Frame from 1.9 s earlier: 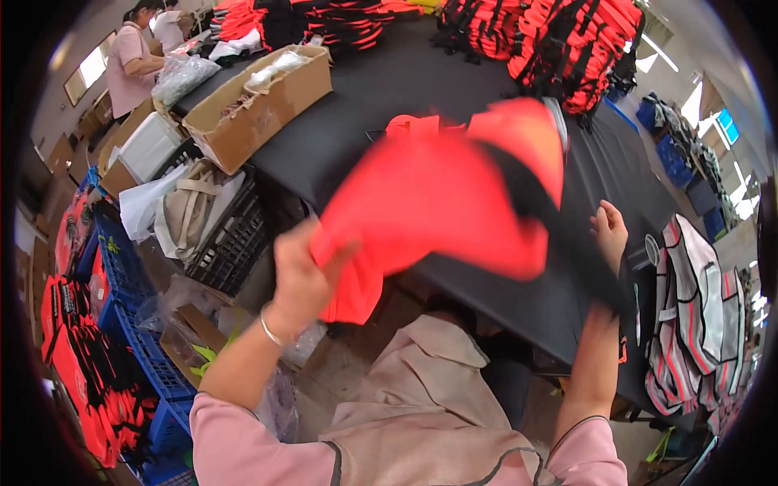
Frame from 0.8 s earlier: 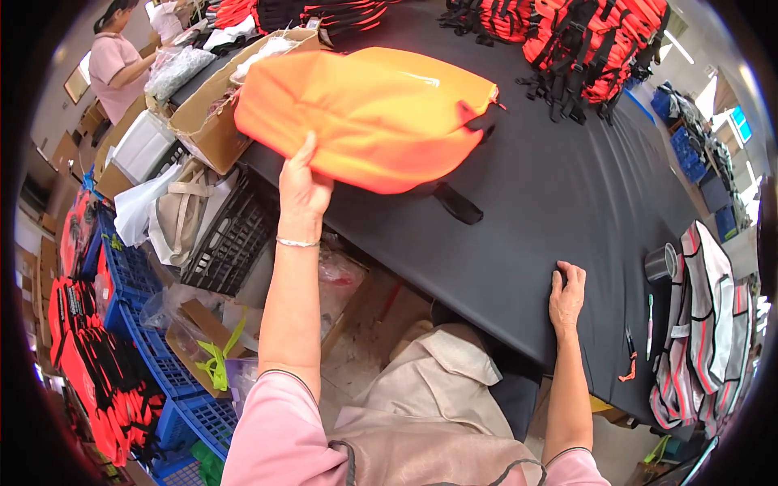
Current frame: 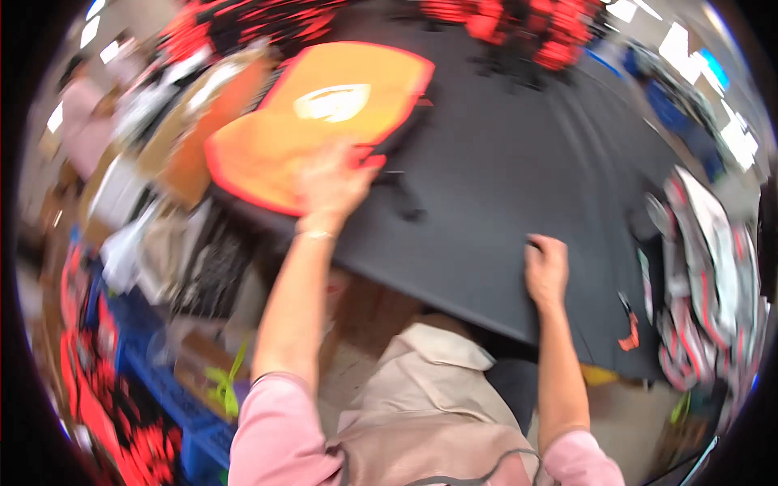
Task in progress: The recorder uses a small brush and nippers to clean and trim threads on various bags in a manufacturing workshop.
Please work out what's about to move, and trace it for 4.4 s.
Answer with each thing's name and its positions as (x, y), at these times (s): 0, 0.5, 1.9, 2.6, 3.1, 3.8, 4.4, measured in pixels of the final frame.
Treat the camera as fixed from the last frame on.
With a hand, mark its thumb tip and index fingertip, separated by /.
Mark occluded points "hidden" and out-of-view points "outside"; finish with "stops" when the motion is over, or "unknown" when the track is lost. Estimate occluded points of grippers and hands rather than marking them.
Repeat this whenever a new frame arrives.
pale pink inside-out bag with black trim: (714, 249) (714, 249) hidden (582, 135) (525, 176) (535, 192) (520, 205)
thread nippers with orange cord: (626, 306) (626, 306) (626, 306) (626, 306) (626, 306) (620, 300) (559, 244)
left hand: (373, 166)/(354, 146) (347, 169)/(344, 140) (529, 309)/(551, 304) (492, 260)/(471, 223) (425, 181)/(402, 152) (495, 265)/(483, 260) (495, 293)/(483, 296)
right hand: (532, 248)/(534, 238) (560, 265)/(559, 256) unknown

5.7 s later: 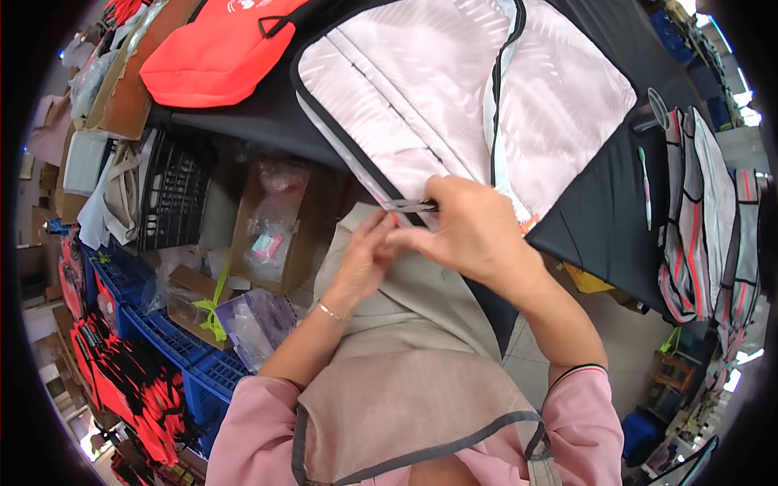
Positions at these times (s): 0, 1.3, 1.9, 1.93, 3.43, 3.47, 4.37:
pale pink inside-out bag with black trim: (468, 103) outside (487, 80) (486, 78) (495, 127) (495, 134) (491, 158)
thread nippers with orange cord: (416, 205) hidden hidden hidden (397, 277) (396, 281) (461, 132)
left hand: (385, 217)/(395, 210) outside (367, 107)/(380, 100) (370, 106)/(382, 99) (361, 137)/(369, 128) (363, 147)/(370, 135) (390, 210)/(403, 168)
right hand: (412, 223)/(440, 202) outside (523, 210)/(524, 191) (520, 216)/(521, 193) (410, 249)/(410, 232) (405, 255)/(408, 234) (467, 148)/(470, 140)

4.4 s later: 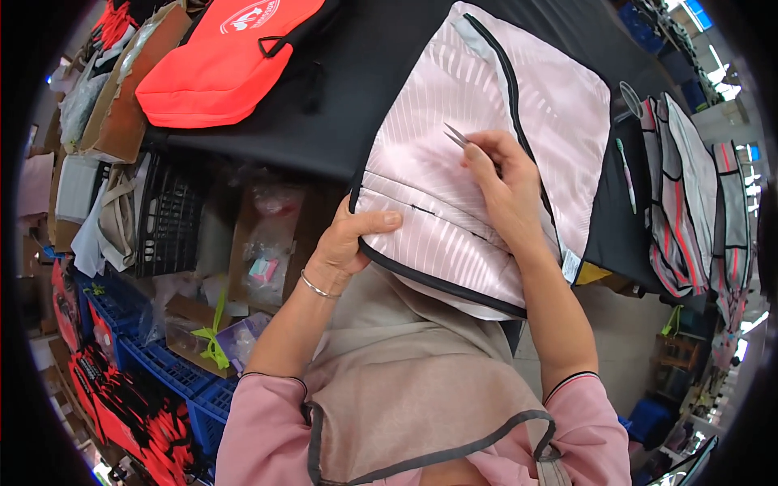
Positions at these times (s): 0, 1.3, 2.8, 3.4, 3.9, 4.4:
pale pink inside-out bag with black trim: (486, 164) (492, 159) (477, 156) (477, 157) (476, 159) (469, 156)
thread nippers with orange cord: (463, 141) (474, 205) (486, 204) (468, 215) (493, 199) (491, 185)
left hand: (399, 219)/(405, 180) (416, 218)/(419, 179) (415, 206)/(430, 194) (420, 209)/(440, 200) (417, 210)/(438, 200) (447, 238)/(446, 222)
right hand: (466, 156)/(467, 149) (471, 219)/(487, 207) (487, 209)/(498, 202) (468, 224)/(489, 218) (475, 214)/(492, 203) (481, 183)/(485, 188)

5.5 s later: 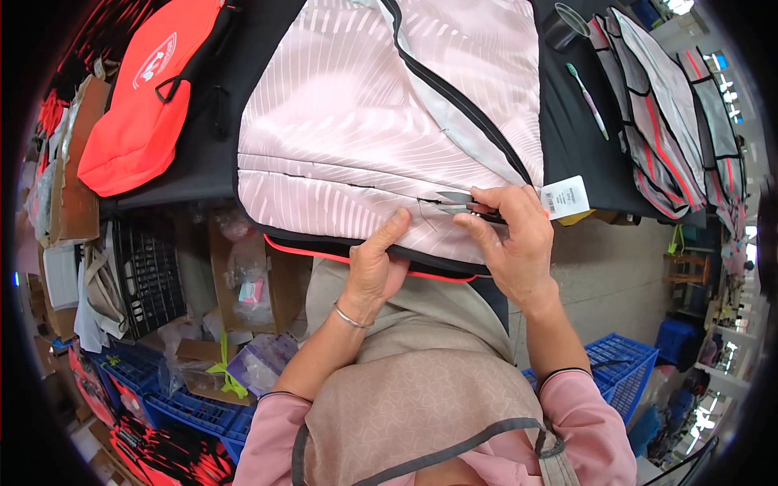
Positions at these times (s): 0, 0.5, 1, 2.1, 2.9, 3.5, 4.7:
thread nippers with orange cord: (462, 203) (440, 201) (452, 253) (475, 202) (462, 191) (459, 191) (460, 145)
left hand: (401, 212)/(411, 193) (401, 214)/(414, 195) (394, 213)/(408, 198) (411, 216)/(428, 192) (395, 212)/(422, 191) (395, 211)/(420, 189) (373, 201)/(388, 182)
right hand: (459, 218)/(477, 198) (444, 214)/(459, 200) (433, 287)/(436, 235) (477, 215)/(497, 199) (470, 206)/(485, 184) (468, 204)/(483, 183) (451, 159)/(460, 147)

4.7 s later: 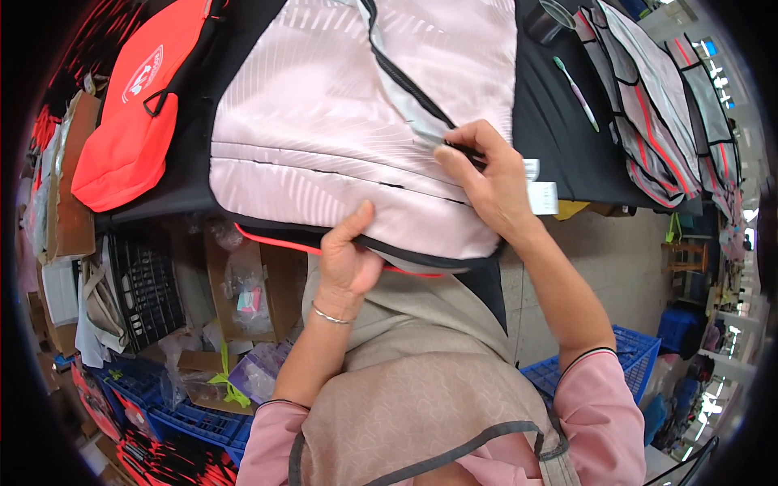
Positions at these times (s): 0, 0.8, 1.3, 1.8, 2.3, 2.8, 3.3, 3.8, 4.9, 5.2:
pale pink inside-out bag with black trim: (371, 115) (381, 110) (377, 109) (375, 111) (370, 107) (381, 106) (372, 111) (361, 106) (358, 115) (361, 131)
thread nippers with orange cord: (447, 145) (464, 203) (455, 203) (480, 188) (468, 133) (492, 118) (497, 117) (436, 111) (534, 88) (534, 88)
green and white toothbrush: (576, 94) (576, 94) (576, 94) (576, 94) (576, 94) (576, 94) (576, 94) (576, 94) (541, 21) (374, 11)
left hand: (362, 205)/(378, 185) (412, 205)/(398, 172) (413, 206)/(400, 174) (412, 200)/(403, 172) (412, 209)/(396, 184) (333, 137)/(320, 117) (341, 207)/(352, 165) (251, 177)/(247, 141) (313, 58)/(319, 46) (316, 20)/(289, 13)
right hand: (438, 159)/(447, 147) (458, 217)/(481, 198) (457, 215)/(477, 202) (477, 195)/(489, 191) (470, 131)/(483, 123) (460, 120)/(459, 127) (466, 122)/(462, 126) (448, 117)/(442, 106) (546, 62)/(547, 52) (395, 30)/(390, 21)

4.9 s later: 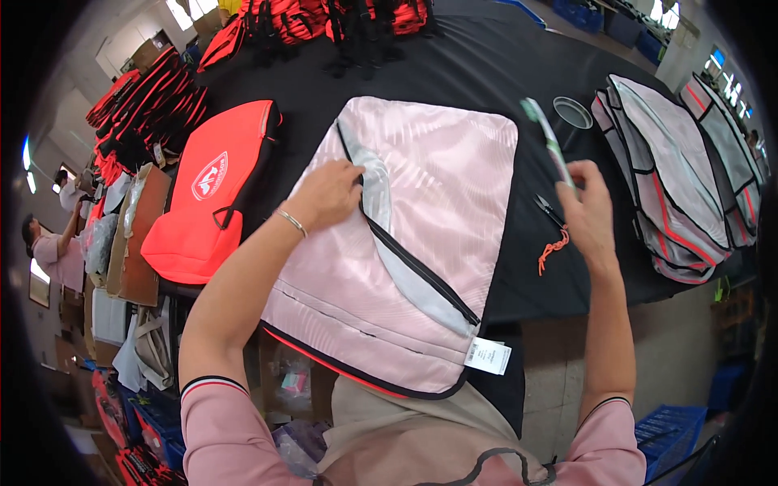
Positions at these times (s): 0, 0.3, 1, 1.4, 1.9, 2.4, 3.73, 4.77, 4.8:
pale pink inside-out bag with black trim: (399, 243) (400, 261) (412, 265) (413, 256) (421, 255) (428, 270) (421, 270) stops
green and white toothbrush: (551, 143) (405, 149) (400, 172) (367, 184) (379, 191) (421, 236) (458, 316) (452, 316) (455, 323)
left hand: (359, 190)/(365, 177) (358, 155)/(336, 146) (342, 179)/(317, 176) (338, 199)/(340, 192) (342, 204)/(343, 194) (335, 217)/(333, 204) (320, 203)/(298, 175) (409, 330)/(426, 322) (409, 330)/(426, 322)
right hand: (561, 183)/(563, 171) (426, 166)/(423, 154) (429, 195)/(420, 179) (408, 196)/(395, 184) (428, 208)/(413, 197) (465, 265)/(449, 244) (497, 365)/(483, 328) (487, 358)/(479, 321) (491, 366)/(482, 331)

